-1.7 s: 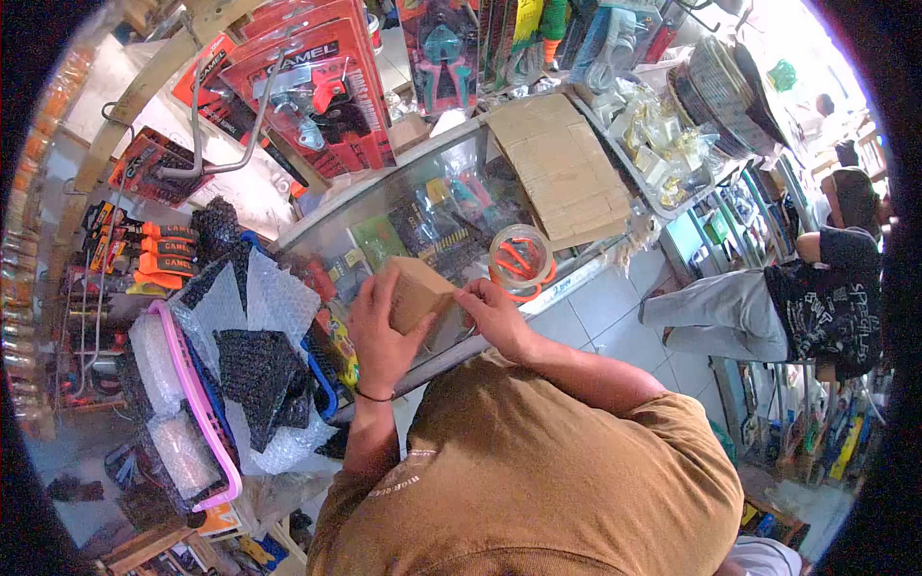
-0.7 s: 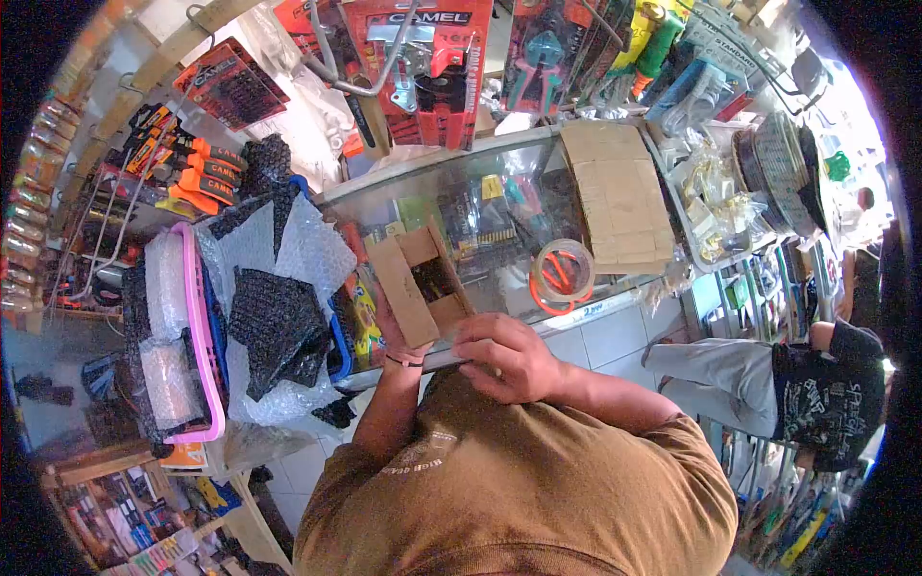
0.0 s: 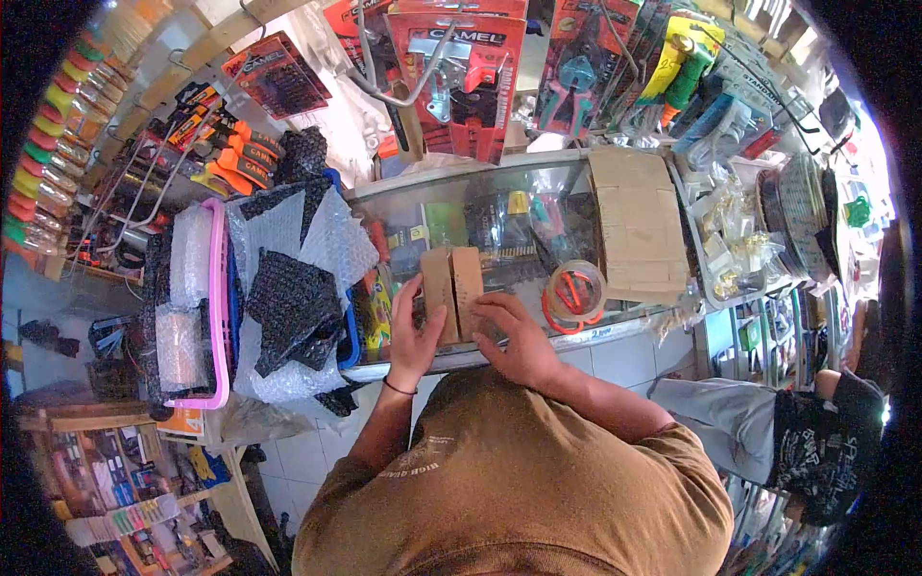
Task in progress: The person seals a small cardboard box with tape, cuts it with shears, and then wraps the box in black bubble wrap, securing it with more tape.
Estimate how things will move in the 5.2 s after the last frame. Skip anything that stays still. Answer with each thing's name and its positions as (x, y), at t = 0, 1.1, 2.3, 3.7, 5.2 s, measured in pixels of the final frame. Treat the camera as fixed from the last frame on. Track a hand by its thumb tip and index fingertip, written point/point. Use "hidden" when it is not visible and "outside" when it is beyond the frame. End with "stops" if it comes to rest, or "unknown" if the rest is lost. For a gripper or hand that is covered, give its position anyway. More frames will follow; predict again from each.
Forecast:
small cardboard box: (452, 294) (440, 279) stops
roll of clear packing tape: (576, 289) (576, 289) (574, 351) (551, 364) (553, 388)
left hand: (438, 306)/(417, 277) (460, 322)/(433, 264) (568, 349)/(557, 319) (547, 349)/(545, 344) (545, 348)/(548, 342)
right hand: (481, 338)/(479, 309) (566, 343)/(569, 329) (586, 384)/(581, 365) (549, 376)/(550, 365) (568, 308)/(575, 290)

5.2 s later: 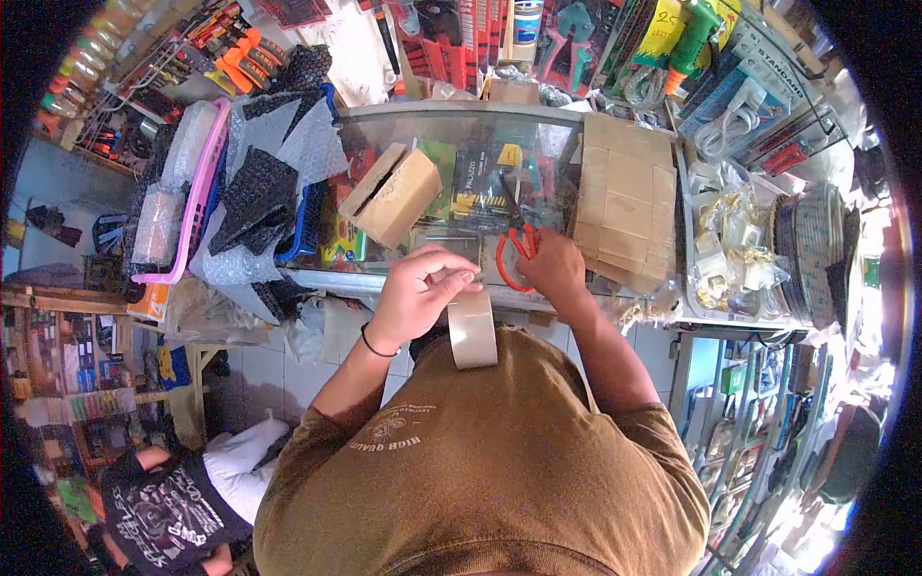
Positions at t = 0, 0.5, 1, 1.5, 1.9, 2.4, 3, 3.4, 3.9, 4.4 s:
roll of clear packing tape: (471, 328) (469, 330) (468, 339) (470, 348) (470, 353) (470, 353) (467, 354) (466, 354) (464, 350) (459, 343)
orange-handled shears: (519, 238) (530, 269) (586, 305) (566, 313) (551, 309) (544, 305) (541, 305) (540, 306) (540, 300) (544, 272)
left hand: (466, 274)/(473, 270) (467, 278)/(473, 272) (467, 283)/(467, 280) (471, 291)/(469, 288) (473, 297)/(470, 295) (471, 297)/(466, 297) (471, 298)/(470, 297) (468, 301)/(464, 300) (465, 291)/(466, 290) (445, 265)/(452, 271)
right hand: (525, 261)/(538, 245) (532, 309)/(519, 275) (586, 351)/(588, 297) (571, 363)/(562, 299) (552, 354)/(552, 300) (542, 349)/(549, 304) (537, 344)/(550, 301) (542, 351)/(557, 301) (542, 344)/(557, 293) (522, 298)/(557, 279)

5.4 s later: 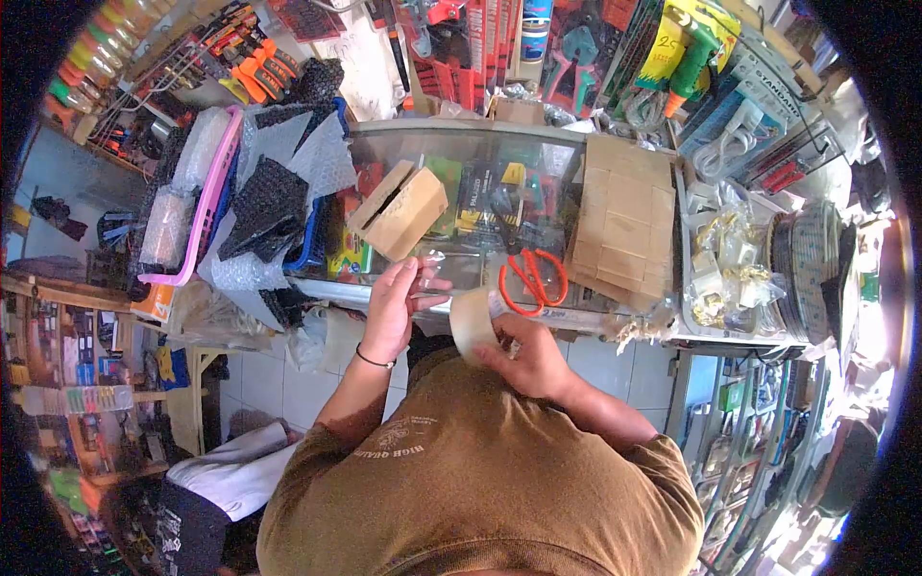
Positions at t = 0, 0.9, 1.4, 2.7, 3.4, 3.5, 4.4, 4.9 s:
small cardboard box: (398, 210) (398, 210) (398, 210) (398, 257) stops
roll of clear packing tape: (480, 324) (528, 260) stops
strip of clear tape: (431, 269) (436, 276) (411, 294) (437, 264) (434, 260) (429, 258) (427, 252) (423, 250)
left hand: (413, 259)/(437, 263) (417, 277)/(428, 264) (406, 293)/(410, 279) (382, 277)/(376, 232) (401, 287)/(404, 247) stops
right hand: (478, 353)/(485, 343) (453, 287)/(460, 275) (411, 293)/(417, 287) (451, 254)/(451, 254) (440, 249)/(440, 255) (435, 248)/(439, 252) stops

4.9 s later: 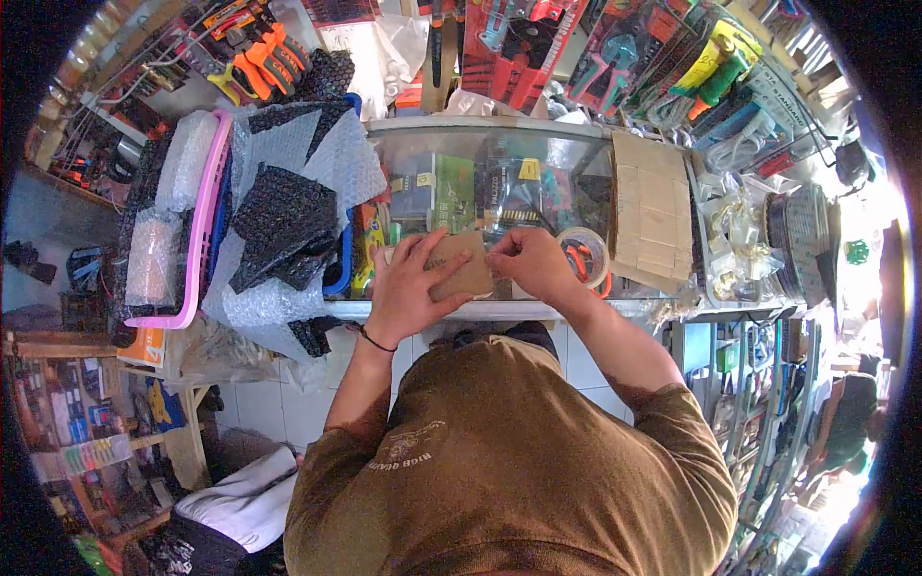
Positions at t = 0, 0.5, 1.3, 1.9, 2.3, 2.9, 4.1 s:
right hand: (492, 258)/(500, 259) (492, 258)/(502, 259) (488, 258)/(499, 261) (483, 256)/(497, 258) (479, 242)/(487, 258) (485, 270)/(493, 278) (487, 251)/(488, 257)

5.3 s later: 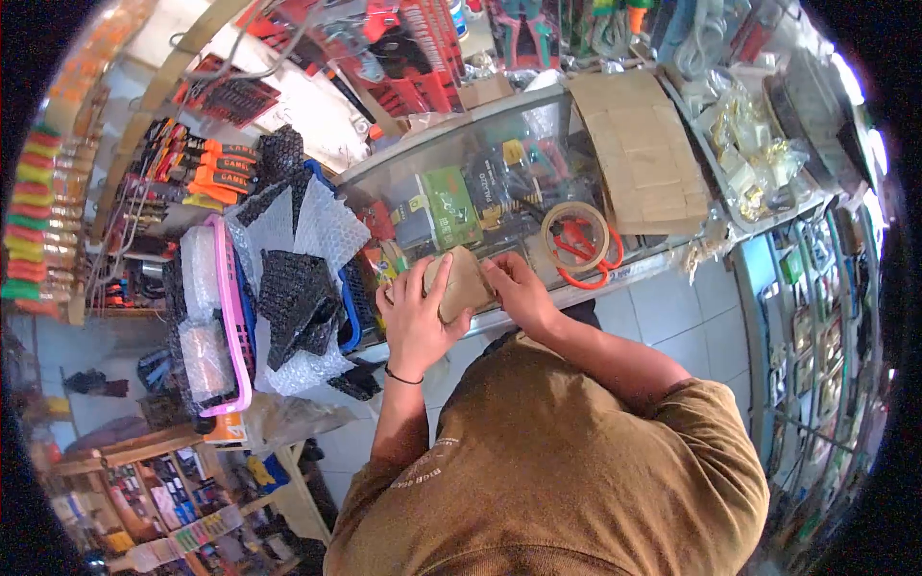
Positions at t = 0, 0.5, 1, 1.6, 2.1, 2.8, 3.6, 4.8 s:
small cardboard box: (458, 284) (450, 285) (446, 289) (447, 286) (447, 283) (445, 273) (497, 320) (494, 327)
left hand: (471, 309)/(449, 257) (467, 311)/(436, 259) (465, 310)/(431, 261) (467, 307)/(433, 258) (473, 315)/(442, 256) (400, 277)/(424, 252) (424, 304)/(469, 266) (437, 317)/(484, 283)
right hand: (486, 267)/(488, 272) (479, 268)/(484, 269) (476, 284)/(485, 276) (474, 294)/(472, 251) (499, 300)/(496, 288) (510, 314)/(504, 275) (507, 303)/(489, 257) (538, 317)/(518, 270)

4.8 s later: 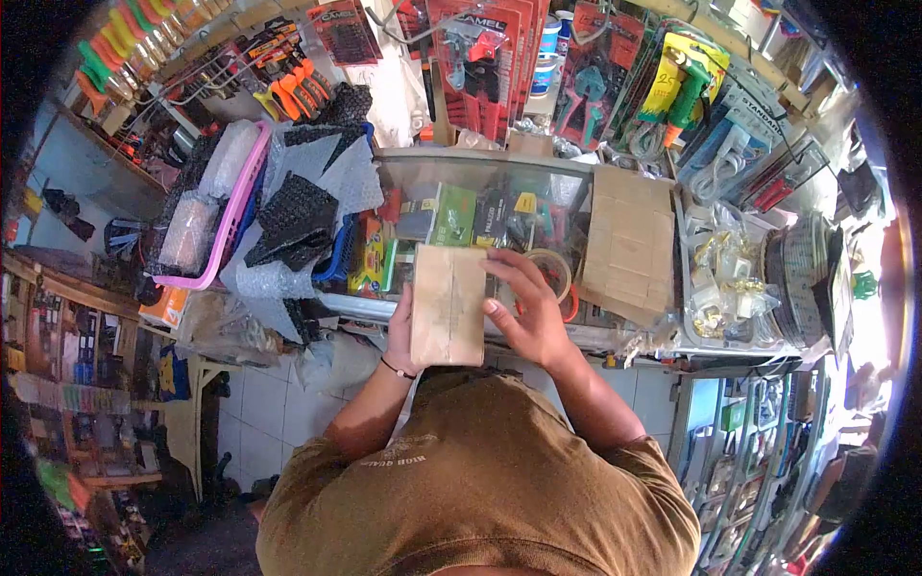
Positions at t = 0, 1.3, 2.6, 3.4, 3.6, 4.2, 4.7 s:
small cardboard box: (448, 305) (420, 256) (430, 249) stops
roll of clear packing tape: (547, 275) (547, 275) (479, 324) (482, 342) (483, 341) (478, 346) (468, 340)
left hand: (405, 283)/(455, 277) (418, 247)/(387, 223) (470, 320)/(460, 286) (472, 313)/(468, 304) (473, 318)/(471, 308) (466, 319)/(471, 307) (460, 304)/(459, 306)
right hand: (486, 306)/(488, 264) (473, 320)/(481, 295) (471, 345)/(482, 332) (477, 349)/(490, 340) (479, 347)/(490, 339) (475, 357)/(487, 343) (456, 361)/(475, 335)

